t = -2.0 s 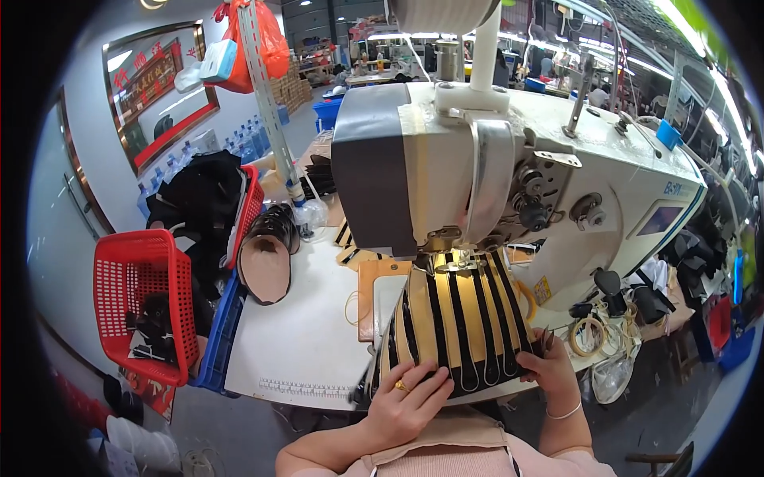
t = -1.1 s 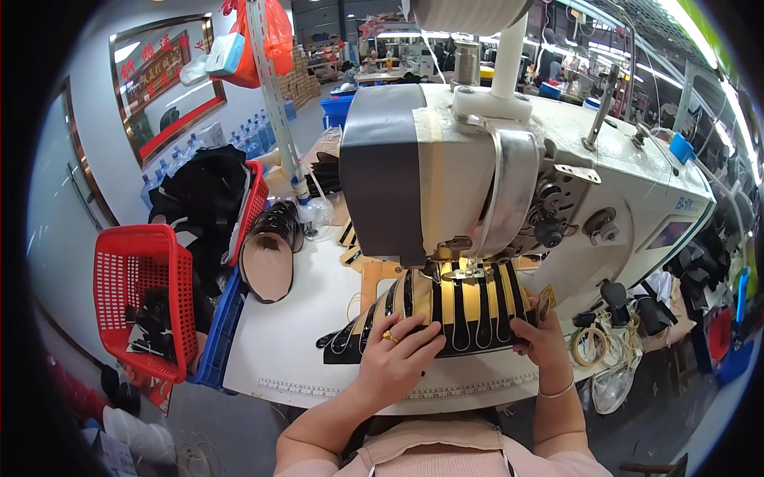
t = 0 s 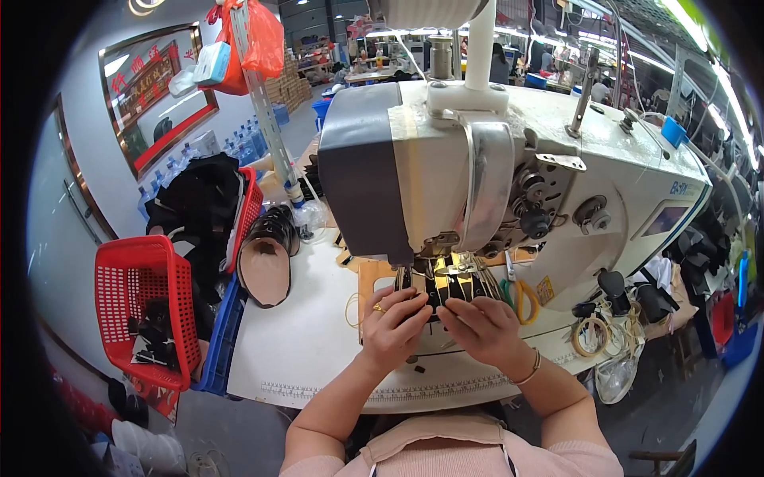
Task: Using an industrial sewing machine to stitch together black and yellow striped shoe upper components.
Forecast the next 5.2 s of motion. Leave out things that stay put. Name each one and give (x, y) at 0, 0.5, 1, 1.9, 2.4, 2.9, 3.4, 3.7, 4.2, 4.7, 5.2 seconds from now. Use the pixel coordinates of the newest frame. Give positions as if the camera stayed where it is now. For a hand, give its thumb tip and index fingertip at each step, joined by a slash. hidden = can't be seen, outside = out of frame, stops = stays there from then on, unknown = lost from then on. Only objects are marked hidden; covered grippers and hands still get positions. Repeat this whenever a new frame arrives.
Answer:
black and yellow striped shoe upper: (444, 286) (443, 284) (444, 278) (438, 276) (407, 309) (408, 321) (409, 324) (421, 324) (427, 325) (423, 322) (420, 336)
small metal thread snips: hidden hidden hidden hidden (469, 326) (451, 324) (466, 314) hidden hidden hidden hidden
left hand: (419, 316)/(427, 309) (418, 320)/(428, 314) (411, 300)/(421, 295) (416, 296)/(426, 286) (407, 275)/(408, 266) (421, 282)/(414, 264) (423, 282)/(412, 269) (421, 288)/(410, 273) (419, 297)/(406, 276) (426, 288)/(423, 253) (431, 285)/(424, 268)
right hand: (454, 321)/(448, 314) (451, 319)/(446, 317) (443, 303)/(437, 296) (459, 306)/(448, 289) (450, 318)/(453, 309) (429, 321)/(428, 320) (445, 315)/(440, 317) (457, 306)/(451, 310) (469, 293)/(468, 292) (471, 288)/(472, 282) (486, 279)/(488, 270)

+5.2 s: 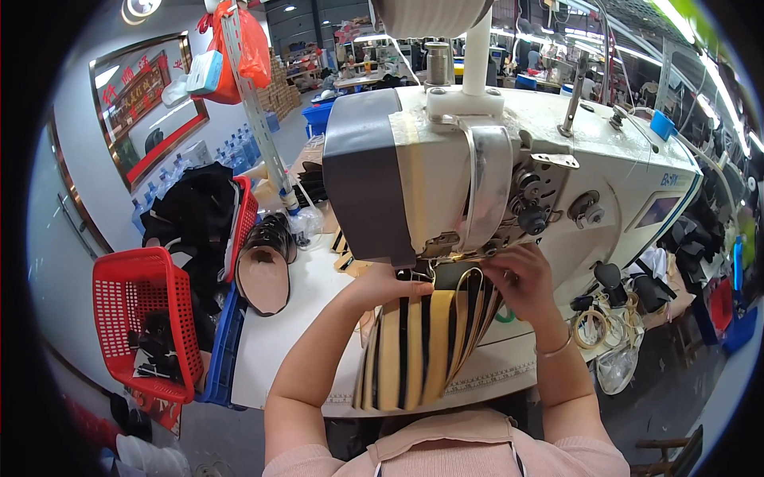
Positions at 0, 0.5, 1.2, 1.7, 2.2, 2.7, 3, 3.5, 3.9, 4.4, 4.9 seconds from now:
black and yellow striped shoe upper: (424, 336) (420, 344) (424, 334) (446, 318) (459, 313) (454, 308) (452, 303) (455, 292) (455, 288) (453, 277) (411, 287)
small metal thread snips: hidden hidden hidden (491, 293) hidden hidden hidden hidden hidden hidden (483, 279)
left hand: (433, 286)/(425, 270) (432, 287)/(427, 270) (426, 288)/(425, 260) (443, 374)/(450, 340) (439, 374)/(454, 358) (429, 356)/(448, 345) (424, 347)/(443, 335) (419, 320)/(435, 307) (422, 307)/(431, 299) (412, 292)/(423, 289) (398, 259)/(405, 259)
right hand: (487, 278)/(488, 269) (457, 301)/(453, 287) (463, 286)/(451, 270) (480, 295)/(486, 275) (507, 344)/(500, 334) (505, 333)/(496, 329) (504, 327)/(494, 320) (499, 305)/(488, 295) (502, 295)/(485, 278) (491, 275)/(484, 264) (475, 281)/(487, 264)

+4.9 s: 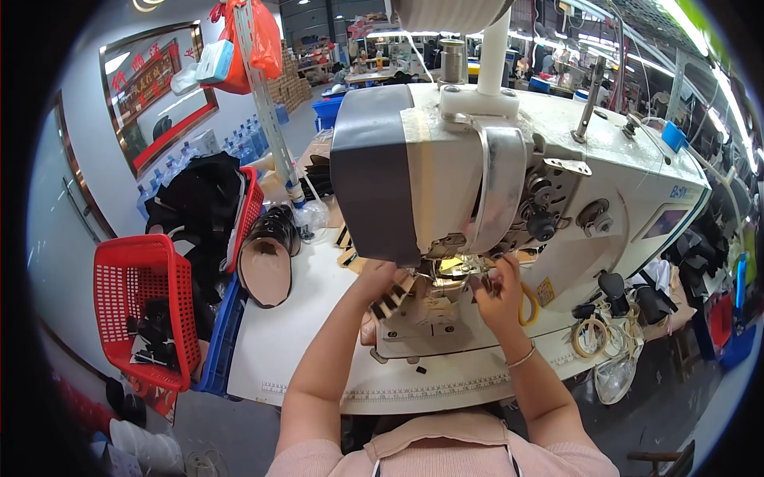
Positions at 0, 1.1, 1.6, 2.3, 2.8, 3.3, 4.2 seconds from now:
black and yellow striped shoe upper: (412, 286) (451, 343) (465, 351) (457, 344) (452, 340) (464, 331) (446, 320)
small metal thread snips: (485, 281) (513, 278) (514, 274) (514, 274) (513, 274) (496, 327) (462, 410)
left hand: (400, 258)/(406, 258) (430, 302)/(425, 300) (430, 286)/(429, 287) (434, 282)/(430, 277) (436, 288)/(428, 279) (429, 339)/(405, 291) (430, 357)/(448, 348)
right hand: (476, 282)/(489, 266) (501, 302)/(493, 292) (509, 295)/(495, 295) (509, 293)/(495, 294) (506, 292)/(496, 289) (530, 348)/(525, 333) (471, 374)/(462, 364)

